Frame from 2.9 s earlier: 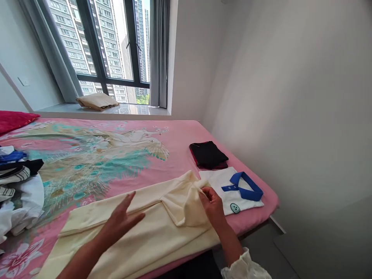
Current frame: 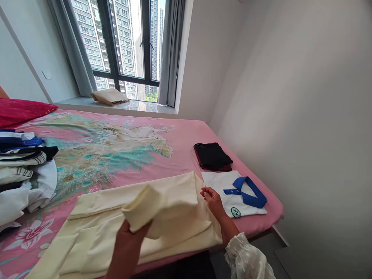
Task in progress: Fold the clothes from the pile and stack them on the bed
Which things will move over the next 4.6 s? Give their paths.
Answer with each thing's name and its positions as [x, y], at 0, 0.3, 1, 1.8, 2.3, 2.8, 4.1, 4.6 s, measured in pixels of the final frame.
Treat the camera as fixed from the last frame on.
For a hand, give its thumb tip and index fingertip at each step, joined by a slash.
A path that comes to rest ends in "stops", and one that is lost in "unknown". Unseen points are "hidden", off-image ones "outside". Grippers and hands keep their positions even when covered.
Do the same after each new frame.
cream printed sweatshirt: [139, 226] [137, 224] [148, 228] stops
left hand: [141, 215]/[143, 206] [112, 221]/[112, 216] [95, 212]/[94, 214] [73, 240]/[75, 237] [79, 243]/[78, 241] [91, 220]/[89, 230] [79, 218]/[78, 225] [79, 219]/[78, 225]
right hand: [204, 192]/[201, 190] [196, 193]/[193, 187] [157, 224]/[152, 214] [159, 225]/[154, 213] [158, 230]/[161, 213] [167, 229]/[168, 212] [178, 219]/[180, 211] [178, 219]/[180, 212]

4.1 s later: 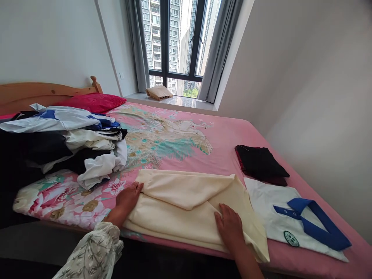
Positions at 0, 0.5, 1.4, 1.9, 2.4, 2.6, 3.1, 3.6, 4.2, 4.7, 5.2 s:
cream printed sweatshirt: [190, 209] [189, 209] [189, 208] [189, 211] [189, 211] [187, 209] [182, 205] [182, 205] [181, 205] [182, 206] [188, 211]
left hand: [142, 183]/[140, 188] [142, 184]/[140, 188] [141, 184]/[139, 189] [136, 184]/[135, 189] [153, 193]/[153, 181] [155, 197]/[153, 183] [155, 199]/[156, 187] [156, 193]/[157, 182] stops
right hand: [218, 213]/[220, 206] [218, 213]/[219, 208] [238, 228]/[239, 234] [238, 227]/[239, 235] [235, 220]/[232, 219] [202, 204]/[200, 197] [210, 186]/[214, 179] [227, 176]/[222, 174] [230, 179]/[228, 179] [222, 181]/[220, 175] [200, 197]/[200, 187]

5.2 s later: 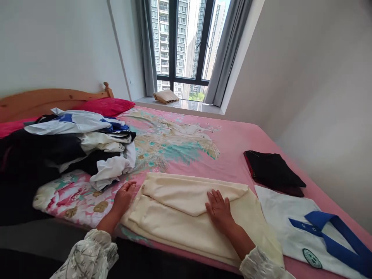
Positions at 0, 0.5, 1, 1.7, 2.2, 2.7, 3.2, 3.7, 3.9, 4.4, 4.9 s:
cream printed sweatshirt: [196, 216] [199, 219] [199, 219] [193, 210] [191, 210] [192, 210] [191, 210] [195, 212] [196, 212] [197, 218] [195, 219]
right hand: [209, 202]/[208, 192] [204, 209]/[205, 197] [196, 220]/[196, 207] [233, 224]/[235, 211] [243, 244]/[246, 227] [271, 257]/[261, 241] [244, 233]/[243, 228] [220, 215]/[215, 205] [200, 201]/[195, 194] [191, 206]/[192, 195] [179, 203]/[180, 192]

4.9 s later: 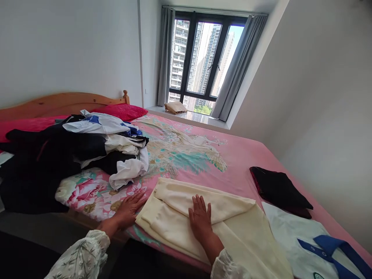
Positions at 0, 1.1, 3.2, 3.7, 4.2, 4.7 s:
cream printed sweatshirt: [206, 227] [203, 226] [242, 222] [245, 223] [244, 225] [249, 230]
left hand: [144, 214]/[149, 198] [144, 202]/[151, 192] [264, 224]/[256, 210] [269, 224]/[261, 211] [268, 226]/[260, 213] [250, 234]/[248, 217]
right hand: [192, 209]/[192, 199] [158, 204]/[155, 196] unknown

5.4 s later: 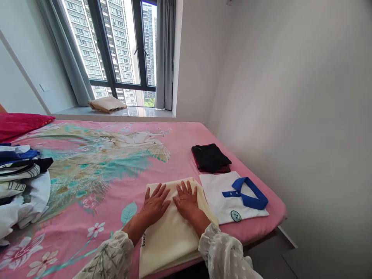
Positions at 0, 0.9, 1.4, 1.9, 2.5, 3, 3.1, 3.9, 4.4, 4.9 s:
cream printed sweatshirt: [174, 222] [176, 224] [172, 223] [157, 201] [140, 175] [143, 229] stops
left hand: [168, 202]/[170, 192] [147, 252]/[149, 257] [153, 264]/[150, 252] unknown
right hand: [175, 197]/[178, 186] [166, 209]/[164, 200] [154, 193]/[152, 187] unknown

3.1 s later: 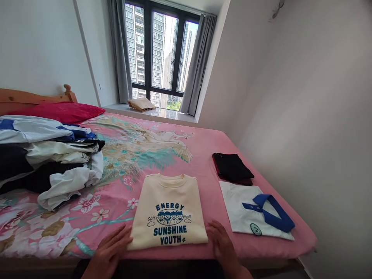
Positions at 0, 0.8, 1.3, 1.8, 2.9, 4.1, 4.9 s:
left hand: [123, 244]/[135, 237] [164, 222]/[166, 208] [161, 200]/[159, 189] [162, 201]/[158, 189] [169, 238]/[173, 221] [164, 205]/[163, 194] [164, 185]/[161, 177]
right hand: [214, 233]/[207, 228] [191, 216]/[197, 206] [179, 196]/[185, 185] [180, 198]/[186, 187] [171, 234]/[172, 219] [175, 204]/[180, 193] [180, 187]/[185, 178]

